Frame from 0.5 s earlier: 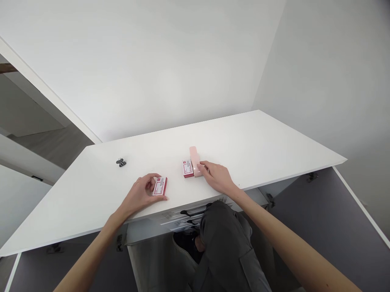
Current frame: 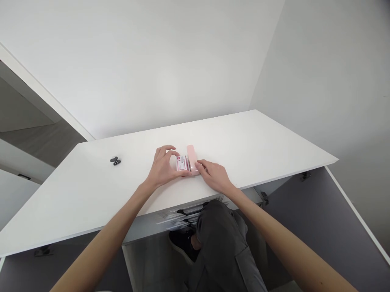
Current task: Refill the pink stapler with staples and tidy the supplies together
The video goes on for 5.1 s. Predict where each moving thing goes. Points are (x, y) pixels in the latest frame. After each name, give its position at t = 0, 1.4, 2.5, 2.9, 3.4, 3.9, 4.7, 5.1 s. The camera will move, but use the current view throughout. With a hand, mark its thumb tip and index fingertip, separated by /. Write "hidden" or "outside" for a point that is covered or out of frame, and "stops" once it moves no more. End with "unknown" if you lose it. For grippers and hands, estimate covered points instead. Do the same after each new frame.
pink stapler: (192, 159) (192, 159) (192, 159) (192, 159) (197, 158) (231, 144) (244, 141) (244, 141)
red and white staple box: (181, 164) (184, 166) (184, 166) (184, 166) (189, 164) (226, 149) (238, 147) (238, 147)
red and white staple box: (187, 166) (187, 166) (187, 166) (187, 166) (190, 172) (227, 156) (237, 154) (237, 154)
black binder clips: (115, 161) (179, 155) (183, 156) (183, 156) (185, 154) (216, 143) (228, 140) (229, 140)
left hand: (191, 174)/(180, 158) (174, 151)/(181, 149) (140, 160)/(138, 154) stops
right hand: (197, 164)/(195, 165) (197, 163)/(195, 165) (204, 160)/(201, 158) (147, 186)/(153, 168) (161, 165)/(172, 154) (198, 151)/(203, 142) (208, 144)/(214, 138) (208, 145)/(213, 139)

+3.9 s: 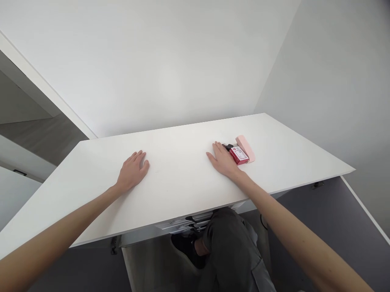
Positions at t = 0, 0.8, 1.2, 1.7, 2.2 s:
pink stapler: (246, 148) (258, 146) stops
red and white staple box: (239, 153) (251, 151) stops
red and white staple box: (240, 161) (250, 159) stops
black binder clips: (229, 147) (241, 144) stops
right hand: (209, 154)/(213, 144) (220, 147)/(224, 141) (219, 148)/(223, 141) (218, 147)/(224, 142) (219, 149)/(220, 143)

